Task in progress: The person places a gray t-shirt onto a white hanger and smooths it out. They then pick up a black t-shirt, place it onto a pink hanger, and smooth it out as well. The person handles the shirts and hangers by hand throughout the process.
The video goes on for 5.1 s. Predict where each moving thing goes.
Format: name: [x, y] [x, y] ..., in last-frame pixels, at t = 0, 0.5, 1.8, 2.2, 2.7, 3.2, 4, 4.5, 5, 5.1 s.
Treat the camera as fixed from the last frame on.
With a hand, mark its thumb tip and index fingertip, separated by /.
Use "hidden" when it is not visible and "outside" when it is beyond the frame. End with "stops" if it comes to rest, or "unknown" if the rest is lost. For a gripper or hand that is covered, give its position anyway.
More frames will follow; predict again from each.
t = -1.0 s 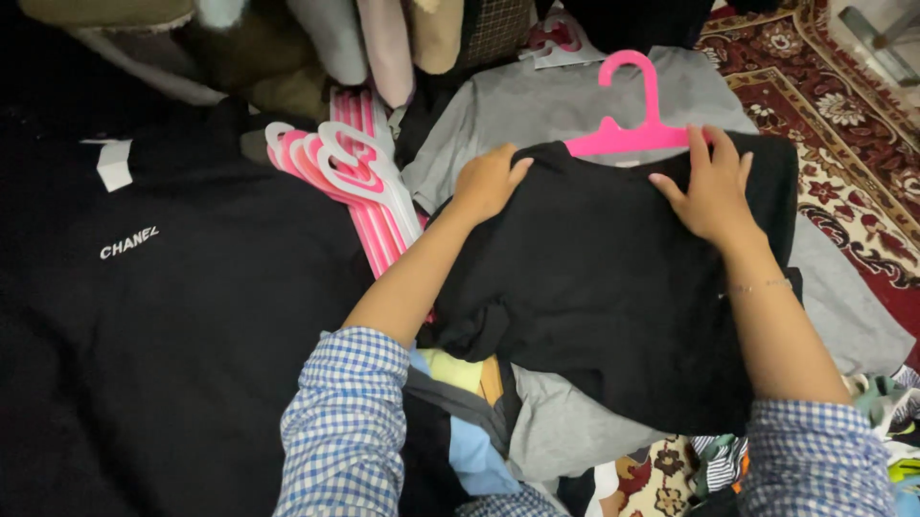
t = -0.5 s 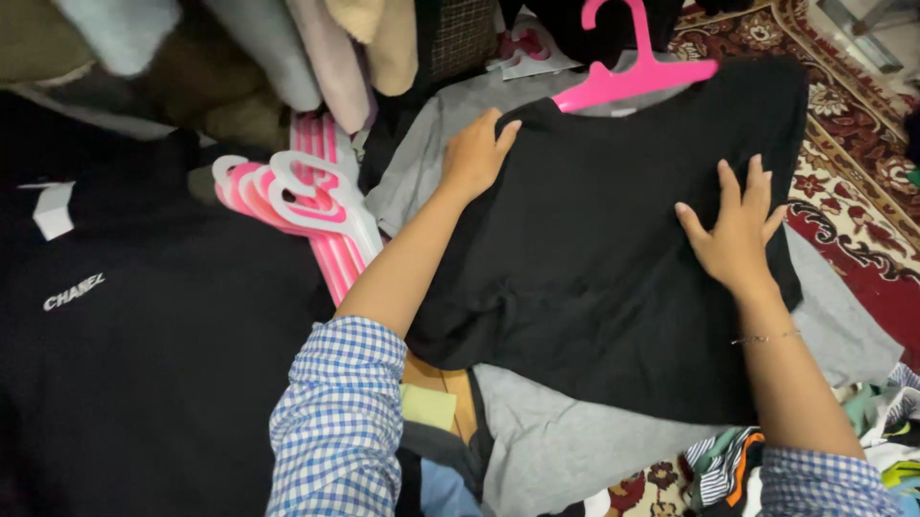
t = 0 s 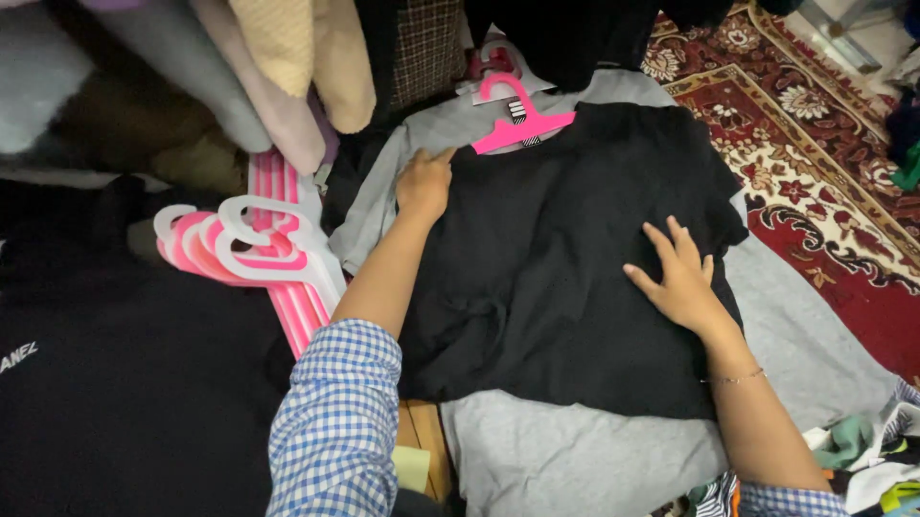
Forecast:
black t-shirt: [575, 266] [559, 251] [551, 255] [558, 259] [549, 262] [548, 280] [560, 313] [595, 383] [619, 289] [616, 280]
pink plastic hanger: [525, 128] [507, 91] [505, 99] stops
left hand: [448, 167]/[451, 152] [414, 138]/[433, 116] [509, 279]/[494, 276] [470, 328]/[429, 321] [440, 322]/[428, 311] [405, 345]/[422, 330] [455, 509]/[480, 449] outside/[512, 468] outside [473, 461]/[452, 496]
right hand: [628, 271]/[645, 226] [640, 273]/[649, 223] [680, 257]/[702, 285] [714, 272]/[718, 294] [726, 326]/[724, 336] [782, 327]/[775, 324] [788, 405]/[784, 400] unknown

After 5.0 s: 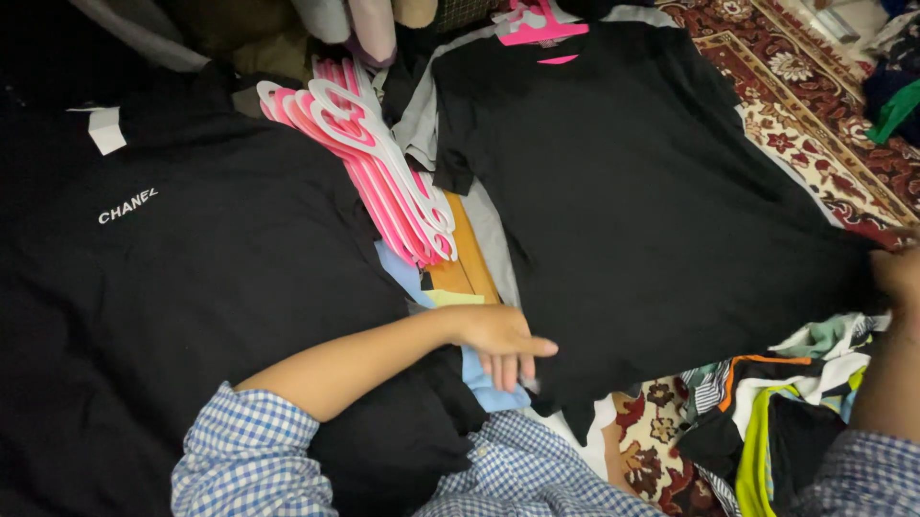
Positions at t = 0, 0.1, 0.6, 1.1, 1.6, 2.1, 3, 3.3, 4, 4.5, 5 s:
black t-shirt: [640, 215] [637, 207] [620, 208] [608, 204] [589, 196] [587, 190] [588, 186] [587, 186] [585, 178] [612, 180] [613, 200]
left hand: [556, 344]/[527, 381] [548, 295]/[524, 335] [501, 173]/[503, 158] [496, 130]/[495, 115] [491, 94]/[495, 93] [497, 91]/[482, 48] [499, 77]/[484, 43] [500, 80]/[484, 44] [494, 62]/[476, 38] [540, 132]/[523, 97] [576, 206]/[588, 171]
right hand: [868, 252]/[866, 230] [838, 237]/[850, 220] [706, 177]/[712, 160] [602, 139]/[603, 123] [586, 95]/[586, 85] [593, 74]/[597, 56] [587, 63]/[590, 51] [584, 72]/[599, 65] [561, 68]/[580, 50] [612, 104]/[626, 84] [617, 177]/[629, 145]

